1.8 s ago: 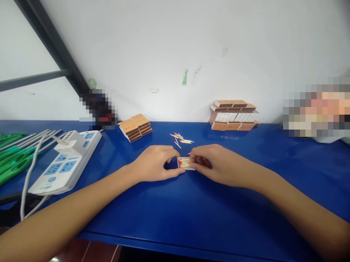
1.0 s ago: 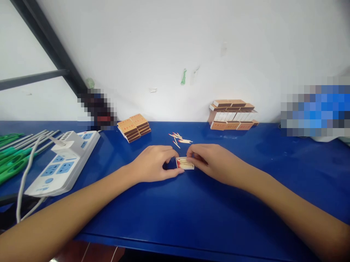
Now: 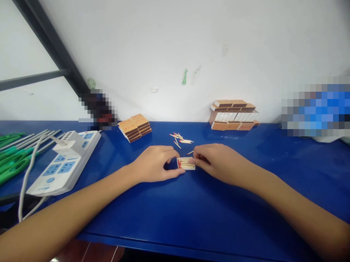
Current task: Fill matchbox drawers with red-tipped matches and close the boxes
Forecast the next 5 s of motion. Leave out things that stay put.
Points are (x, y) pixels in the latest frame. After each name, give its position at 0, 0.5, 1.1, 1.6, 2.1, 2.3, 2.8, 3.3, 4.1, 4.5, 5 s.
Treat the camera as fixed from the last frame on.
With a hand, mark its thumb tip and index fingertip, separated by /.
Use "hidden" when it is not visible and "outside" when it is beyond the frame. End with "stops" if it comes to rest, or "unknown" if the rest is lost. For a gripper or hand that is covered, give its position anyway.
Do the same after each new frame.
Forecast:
small bunch of red-tipped matches: (186, 141) (186, 141) (186, 141) (186, 141) (186, 141) (186, 142) (190, 147) (191, 148) (186, 160) hidden hidden
right hand: (192, 159)/(201, 164) (191, 159)/(194, 162) (195, 149)/(197, 150) (195, 149)/(196, 152) (188, 144)/(186, 139) (186, 143)/(187, 143) (192, 147)/(196, 149) (194, 149)/(197, 149) (188, 159)/(191, 162) (190, 158)/(193, 162) (192, 148)/(195, 151)

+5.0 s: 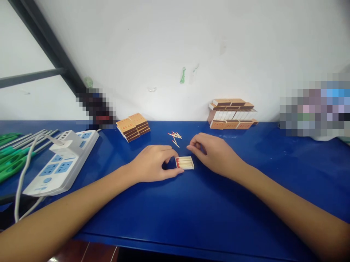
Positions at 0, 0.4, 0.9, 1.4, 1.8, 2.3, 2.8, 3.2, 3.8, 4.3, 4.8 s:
few red-tipped matches: (176, 135) (176, 135) (174, 136) (194, 148) (195, 149) (183, 157) hidden hidden hidden hidden hidden
left hand: (182, 171)/(178, 162) (185, 178)/(180, 168) (184, 178)/(179, 168) (182, 172)/(177, 163) (181, 167)/(176, 159) stops
right hand: (190, 147)/(193, 150) (181, 139)/(183, 139) (174, 137)/(179, 142) (198, 147)/(202, 151) (199, 147)/(204, 150) (186, 157)/(190, 157) (185, 161)/(187, 162) (189, 157)/(190, 161) stops

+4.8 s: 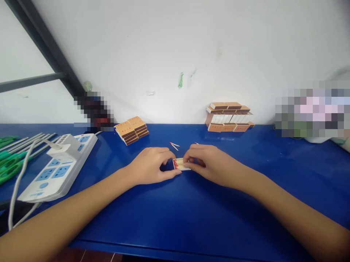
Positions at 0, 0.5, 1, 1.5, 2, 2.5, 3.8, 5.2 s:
right hand: (188, 162)/(188, 166) (185, 163)/(188, 167) (183, 164)/(187, 168) (183, 164)/(182, 166) (190, 150)/(192, 153) (196, 151)/(200, 155) (188, 163)/(190, 165) (189, 162)/(191, 166)

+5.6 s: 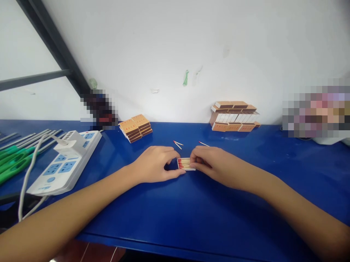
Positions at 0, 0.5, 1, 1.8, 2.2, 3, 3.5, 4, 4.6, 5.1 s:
single red-tipped match: (204, 143) (204, 143) (202, 145) (186, 161) hidden hidden hidden hidden hidden hidden
pair of red-tipped matches: (178, 145) (178, 145) (178, 145) (178, 145) (177, 145) (185, 158) hidden hidden hidden hidden
right hand: (192, 162)/(197, 167) (204, 146)/(208, 147) (204, 144)/(209, 148) (193, 159)/(193, 164) (179, 144)/(182, 146) (189, 155)/(190, 159) (188, 156)/(190, 159) (185, 158)/(191, 161) (262, 114)/(260, 117) (259, 121)/(257, 124)

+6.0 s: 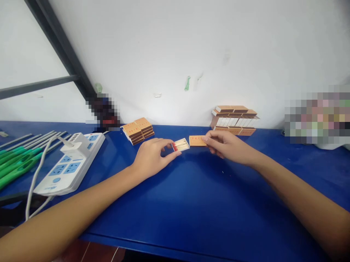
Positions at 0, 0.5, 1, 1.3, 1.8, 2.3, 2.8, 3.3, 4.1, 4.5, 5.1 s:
matchbox drawer with matches: (180, 146) (182, 150) (182, 149) (182, 150) (182, 150) (180, 146) (176, 159) hidden hidden hidden hidden
orange matchbox sleeve: (198, 140) (197, 147) (197, 145) (196, 145) (195, 144) (190, 143) (181, 155) (178, 151) (182, 152) stops
left hand: (180, 153)/(175, 144) (181, 156)/(178, 149) (182, 158)/(178, 149) (181, 158)/(177, 149) (181, 157)/(178, 149) (182, 154)/(178, 144) (187, 173)/(183, 147) (181, 161)/(181, 147) (182, 162)/(187, 149) (145, 128)/(134, 99) (144, 140)/(140, 125)
right hand: (200, 140)/(209, 148) (201, 147)/(208, 152) (202, 141)/(207, 150) (202, 141)/(206, 151) (202, 138)/(202, 148) (197, 138)/(196, 144) (183, 151)/(172, 149) (185, 152)/(177, 147) (186, 159)/(184, 154) stops

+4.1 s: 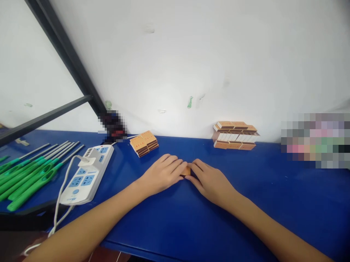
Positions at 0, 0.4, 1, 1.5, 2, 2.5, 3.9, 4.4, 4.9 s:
small stack of orange matchboxes: (144, 144) (144, 144) (147, 143) (150, 143) (153, 143) (164, 147) (181, 154) stops
left hand: (185, 180)/(190, 168) (153, 147)/(143, 118) (151, 153)/(147, 137) (153, 153)/(150, 139) (161, 151)/(154, 138) (170, 156)/(168, 141) unknown
right hand: (189, 176)/(187, 169) (190, 175)/(188, 168) (189, 177)/(188, 170) (190, 177)/(189, 170) (190, 177)/(188, 169) (191, 175)/(190, 168) (195, 150)/(194, 141) unknown

